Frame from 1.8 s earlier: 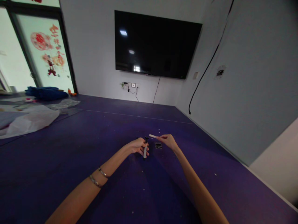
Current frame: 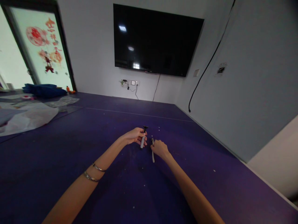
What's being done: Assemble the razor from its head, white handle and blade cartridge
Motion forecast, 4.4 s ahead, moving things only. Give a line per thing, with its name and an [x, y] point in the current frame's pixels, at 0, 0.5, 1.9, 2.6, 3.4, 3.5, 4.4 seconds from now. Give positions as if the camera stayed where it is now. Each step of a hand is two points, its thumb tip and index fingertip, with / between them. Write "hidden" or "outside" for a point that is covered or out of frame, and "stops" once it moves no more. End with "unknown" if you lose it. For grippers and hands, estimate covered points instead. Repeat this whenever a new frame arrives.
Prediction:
razor handle with white grip: [143, 139] [143, 141] [145, 144] [151, 139] stops
razor blade cartridge: hidden hidden [158, 136] [153, 132] stops
left hand: [147, 135]/[147, 135] [148, 137]/[147, 137] [149, 140]/[149, 139] [154, 143]/[150, 141] stops
right hand: [153, 145]/[154, 145] [157, 141]/[159, 143] [161, 137]/[157, 135] [158, 134]/[153, 131] stops

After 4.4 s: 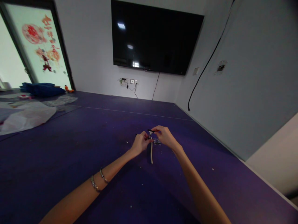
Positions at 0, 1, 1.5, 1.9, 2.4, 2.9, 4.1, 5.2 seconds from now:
razor handle with white grip: [149, 137] [145, 135] [145, 145] [145, 147] stops
razor blade cartridge: [151, 131] [146, 122] [146, 138] [145, 138] [145, 138] [145, 138] hidden hidden
dark razor head: hidden hidden [137, 136] [137, 136] [137, 136] [137, 136] [153, 132] [157, 137]
left hand: [153, 140]/[148, 139] [147, 128]/[150, 129] [141, 131]/[141, 130] [141, 132]/[141, 131] [138, 137]/[138, 133] [139, 137]/[138, 134] [152, 134]/[155, 130] [155, 143]/[155, 134]
right hand: [156, 132]/[150, 131] [145, 136]/[145, 139] [146, 144]/[149, 147] [147, 144]/[150, 147] [164, 134]/[165, 136] [165, 134]/[165, 136] [157, 132]/[155, 132] [161, 138]/[159, 136]

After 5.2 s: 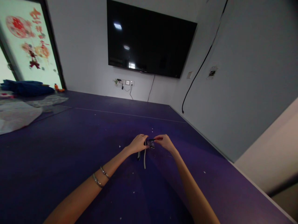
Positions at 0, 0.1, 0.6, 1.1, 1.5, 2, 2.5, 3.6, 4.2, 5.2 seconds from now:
razor handle with white grip: [139, 154] [139, 154] [139, 154] [139, 154] [139, 154] [139, 154] [139, 154] [139, 154] [139, 148] [160, 152]
razor blade cartridge: hidden hidden hidden hidden hidden hidden hidden hidden [138, 142] [160, 139]
left hand: [149, 146]/[149, 138] [150, 148]/[150, 139] [149, 147]/[151, 139] [148, 147]/[151, 139] [148, 147]/[151, 139] [148, 148]/[151, 139] [149, 148]/[151, 144] [145, 143]/[145, 142] [142, 152]/[138, 154] [159, 155]/[153, 158]
right hand: [155, 141]/[153, 139] [155, 142]/[153, 140] [155, 144]/[153, 143] [154, 145]/[152, 143] [154, 145]/[152, 143] [154, 145]/[152, 144] [157, 143]/[154, 142] [160, 142]/[157, 142] [159, 142]/[157, 142] [159, 148]/[159, 146]

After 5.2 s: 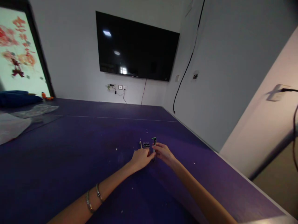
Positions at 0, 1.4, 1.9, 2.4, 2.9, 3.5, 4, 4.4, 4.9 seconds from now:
razor handle with white grip: [154, 149] [180, 154] stops
slim white toothbrush: [141, 146] [156, 149] [175, 149] [188, 154] [187, 155] [184, 155] stops
clear tray of blade cartridges: [146, 146] [146, 146] [146, 146] [146, 146] [146, 145] [146, 145] [162, 153] [181, 146] [189, 152]
razor blade cartridge: [154, 139] hidden hidden [174, 145] stops
left hand: [154, 153]/[148, 157] [153, 151]/[150, 155] [160, 152]/[157, 154] [146, 148]/[143, 141] [146, 149]/[145, 140] [145, 147]/[145, 139] [162, 157]/[162, 145] [159, 159]/[159, 147] [150, 159]/[151, 149]
right hand: [153, 147]/[153, 145] [160, 145]/[161, 141] [170, 143]/[170, 142] [184, 149]/[183, 150] [182, 150]/[182, 151] [178, 145]/[176, 145] [165, 162]/[160, 148] [182, 152]/[177, 144] [194, 155]/[188, 151]

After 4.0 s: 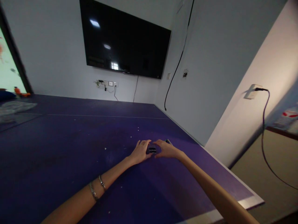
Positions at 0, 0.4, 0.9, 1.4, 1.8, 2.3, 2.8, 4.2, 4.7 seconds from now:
clear tray of blade cartridges: [152, 150] [170, 142] [178, 147] stops
left hand: [153, 154]/[152, 142] [149, 156]/[150, 144] [140, 157]/[142, 147] [133, 155]/[135, 146] [106, 148]/[107, 142] [97, 150]/[97, 145] stops
right hand: [156, 158]/[151, 145] [172, 148]/[167, 141] [183, 150]/[178, 146] unknown

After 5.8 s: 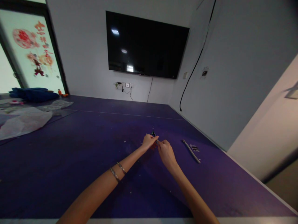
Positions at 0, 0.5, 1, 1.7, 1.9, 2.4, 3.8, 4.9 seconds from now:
razor handle with white grip: [156, 139] [149, 145] [137, 145] [138, 142] stops
slim white toothbrush: [191, 151] [191, 151] [191, 151] [191, 151] [189, 147] [189, 149] [145, 144] [145, 144]
razor blade cartridge: [153, 134] [147, 136] [143, 136] [137, 136] stops
left hand: [159, 136]/[158, 142] [150, 141]/[148, 144] [139, 141]/[137, 143] [140, 144]/[136, 146] [140, 144]/[136, 146] [139, 143]/[137, 146] [136, 138]/[135, 143] [136, 138]/[135, 143]
right hand: [160, 145]/[157, 144] [158, 151]/[156, 149] [173, 159]/[171, 157] [192, 151]/[192, 149] [191, 151]/[193, 152] [189, 152]/[191, 156] [158, 141]/[158, 142] [198, 151]/[192, 148]

